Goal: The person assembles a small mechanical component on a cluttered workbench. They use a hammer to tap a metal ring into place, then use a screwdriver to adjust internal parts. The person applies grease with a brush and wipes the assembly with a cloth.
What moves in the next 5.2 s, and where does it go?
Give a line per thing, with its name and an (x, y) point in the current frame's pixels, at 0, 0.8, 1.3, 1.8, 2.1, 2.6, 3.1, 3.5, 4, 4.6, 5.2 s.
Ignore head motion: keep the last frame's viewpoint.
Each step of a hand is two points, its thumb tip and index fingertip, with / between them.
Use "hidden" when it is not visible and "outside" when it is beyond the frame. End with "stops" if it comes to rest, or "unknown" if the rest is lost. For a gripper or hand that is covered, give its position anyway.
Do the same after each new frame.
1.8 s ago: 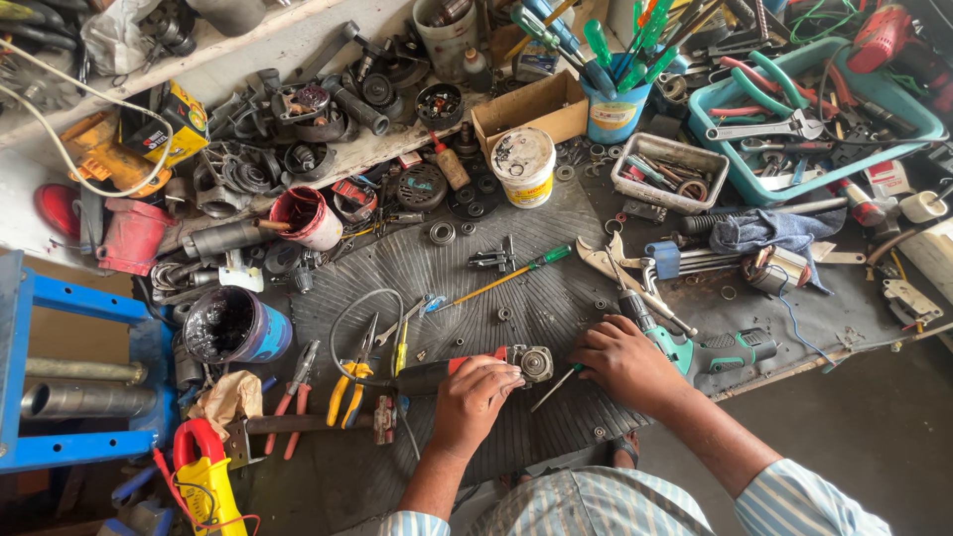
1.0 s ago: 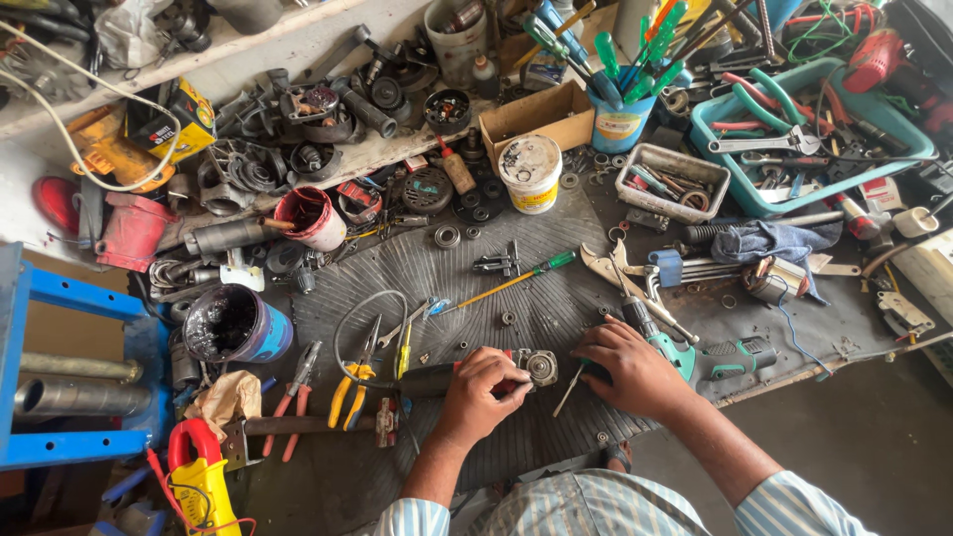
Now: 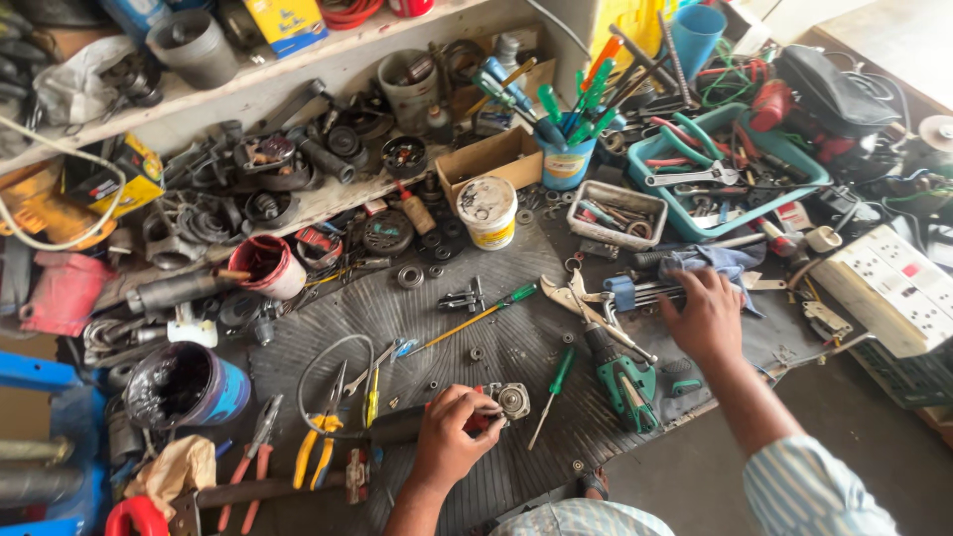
red-headed mallet with black grip: (730, 243) hidden hidden (572, 396) (584, 411) (557, 413) (568, 404) (569, 394) (818, 246) (798, 258) (774, 270)
T-handle socket wrench: (646, 65) (646, 65) (646, 65) (646, 65) (646, 65) (646, 65) (646, 65) (646, 65) (646, 65) (646, 65) (640, 0)
red and black angle grinder: (451, 415) (441, 412) (438, 406) (436, 403) (432, 402) (432, 401) (429, 400) (439, 399) (447, 396) (445, 390) (446, 384)
left hand: (500, 422)/(490, 410) (498, 415)/(488, 400) (497, 406)/(485, 388) (498, 403)/(477, 367) (497, 402)/(472, 361) (496, 403)/(470, 362) (495, 400)/(469, 358) (494, 397)/(477, 365) (503, 398)/(494, 387) stops
right hand: (660, 298)/(670, 272) (695, 211)/(683, 182) unknown

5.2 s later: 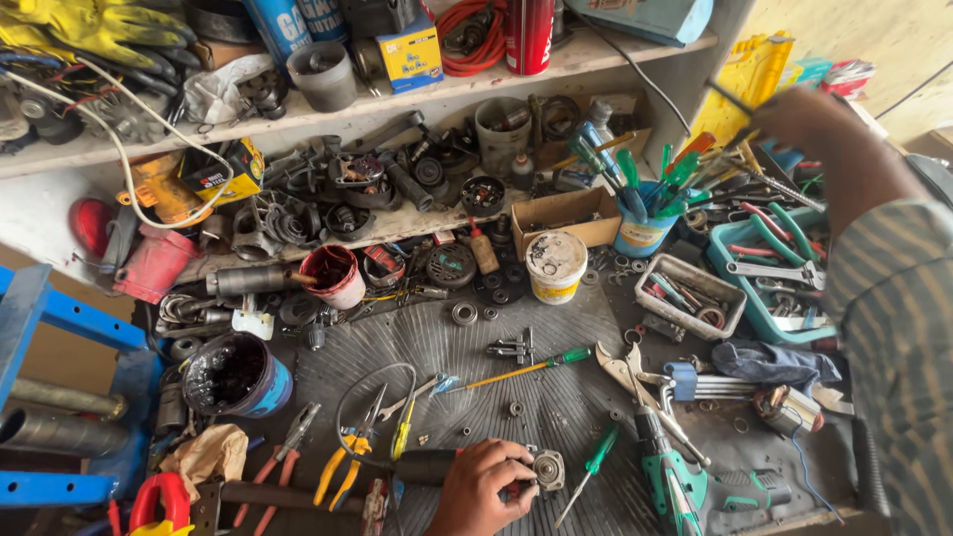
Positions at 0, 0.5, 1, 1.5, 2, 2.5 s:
T-handle socket wrench: (744, 122) (696, 245) (612, 455) (600, 462) (542, 472) (517, 506)
red and black angle grinder: (481, 469) (472, 481) (464, 488) stops
left hand: (532, 491)/(525, 479) (527, 498)/(520, 487) (524, 505)/(514, 496) stops
right hand: (735, 128)/(748, 127) (807, 225)/(818, 183) (641, 495)/(640, 448) (624, 503)/(626, 448) (556, 530)/(534, 448) (532, 522)/(485, 434)

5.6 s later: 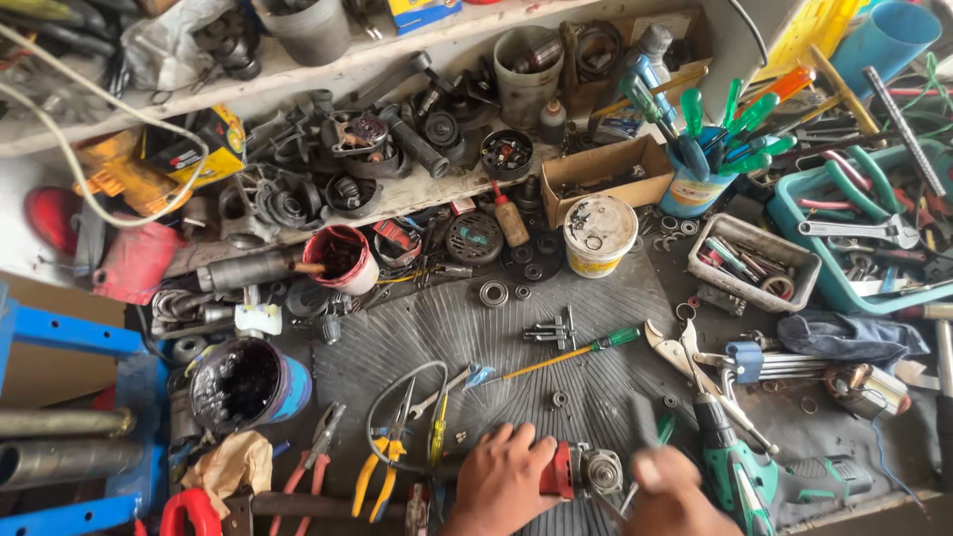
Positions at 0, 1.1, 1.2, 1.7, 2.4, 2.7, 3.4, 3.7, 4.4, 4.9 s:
T-handle socket wrench: (643, 439) (633, 495) (640, 500) (620, 522) (632, 518) outside outside (586, 511) (619, 509) (658, 523)
red and black angle grinder: (536, 471) (524, 531) outside (511, 522) outside outside outside (514, 534) outside outside
left hand: (562, 504)/(548, 452) (633, 531)/(623, 516) (634, 531)/(628, 523) (599, 523)/(617, 489) outside/(626, 513) outside/(629, 509) outside/(633, 506) (612, 501)/(596, 483) (605, 531)/(602, 513) outside/(642, 502)
right hand: outside (737, 480)/outside (739, 475)/outside outside outside/(623, 528) outside/(644, 530) outside/(630, 520) outside outside outside/(617, 504)

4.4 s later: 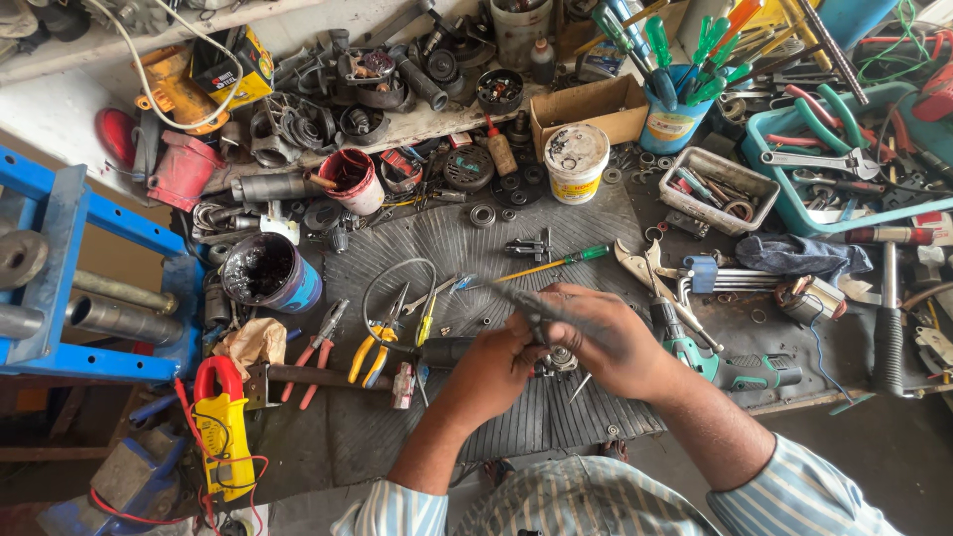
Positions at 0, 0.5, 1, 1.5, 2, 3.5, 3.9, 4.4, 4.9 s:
T-handle socket wrench: (542, 314) (565, 311) (551, 325) (554, 321) (555, 317) (903, 90) (834, 126) (943, 184) outside
red and black angle grinder: (474, 354) (475, 358) (477, 357) (481, 356) (480, 357) (513, 348) stops
left hand: (539, 351)/(539, 340) (572, 354)/(559, 307) (560, 358)/(555, 339) (561, 359)/(559, 346) (561, 360)/(561, 308) (528, 344)/(529, 336) (592, 236)/(601, 231) (705, 199)/(706, 217) (769, 213)/(750, 220)
right hand: (540, 338)/(519, 317) (540, 337)/(530, 287) (536, 347)/(532, 304) (540, 343)/(526, 300) (542, 344)/(521, 298) outside (893, 87)/(896, 84) outside outside

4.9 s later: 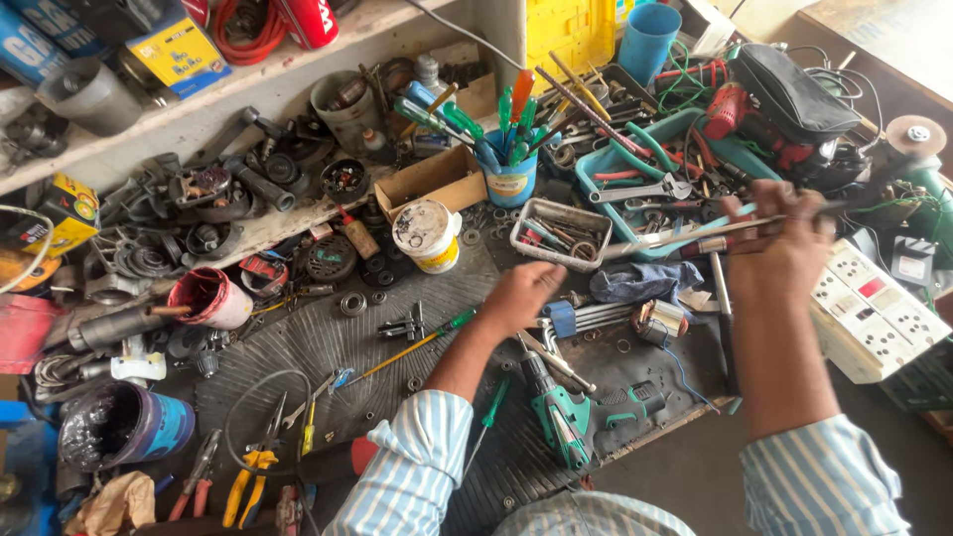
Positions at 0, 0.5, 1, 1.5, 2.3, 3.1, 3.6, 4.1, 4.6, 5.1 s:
green-handled screwdriver: (487, 423) (487, 423) (487, 423) (487, 423) (487, 423) (487, 423) (493, 432) (470, 420) (437, 409) (469, 433)
teal cordless drill: (575, 414) (575, 414) (575, 414) (575, 414) (575, 414) (575, 414) (575, 414) (563, 410) (626, 366) (600, 371)
T-handle socket wrench: (737, 226) (629, 98) (519, 71) (518, 109) (532, 124) stops
red and black angle grinder: (357, 457) (357, 457) (357, 457) (357, 457) (357, 457) (354, 466) (344, 483) (338, 485) (348, 483) (328, 488)
left hand: (566, 268)/(563, 271) (548, 263)/(544, 246) (395, 356)/(397, 350) (379, 382)/(378, 376) (367, 348)/(363, 341) (410, 486)/(398, 421) (410, 490)/(393, 434) (418, 450)/(414, 446) (391, 447)/(396, 430) (423, 455)/(424, 448)
right hand: (823, 190)/(804, 194) (634, 72)/(689, 36) (491, 78)/(503, 70) (481, 131)/(491, 125) (520, 347)/(523, 316) (475, 438)/(474, 410) (490, 433)/(469, 419) (493, 458)/(503, 376) (582, 382)/(591, 318) (462, 456)/(458, 428)

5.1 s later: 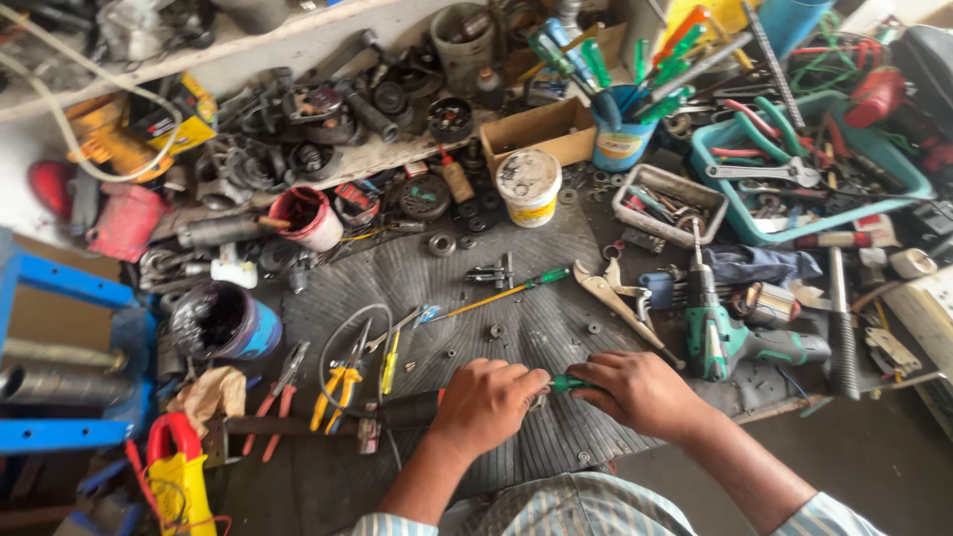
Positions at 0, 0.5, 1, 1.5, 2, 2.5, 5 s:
green-handled screwdriver: (554, 384) (610, 347) (526, 376) (529, 386) (544, 399) (551, 394) (582, 371)
left hand: (539, 391)/(540, 384) (416, 347)/(418, 344) (511, 375)/(499, 372) (538, 393)/(520, 355) (518, 401)/(523, 401) (518, 399)/(525, 388) outside
right hand: (575, 398)/(571, 372) (610, 364)/(608, 338) (560, 395)/(558, 372) (558, 399)/(550, 392) (562, 409)/(549, 384) (561, 406)/(556, 389) (581, 390)/(588, 367)

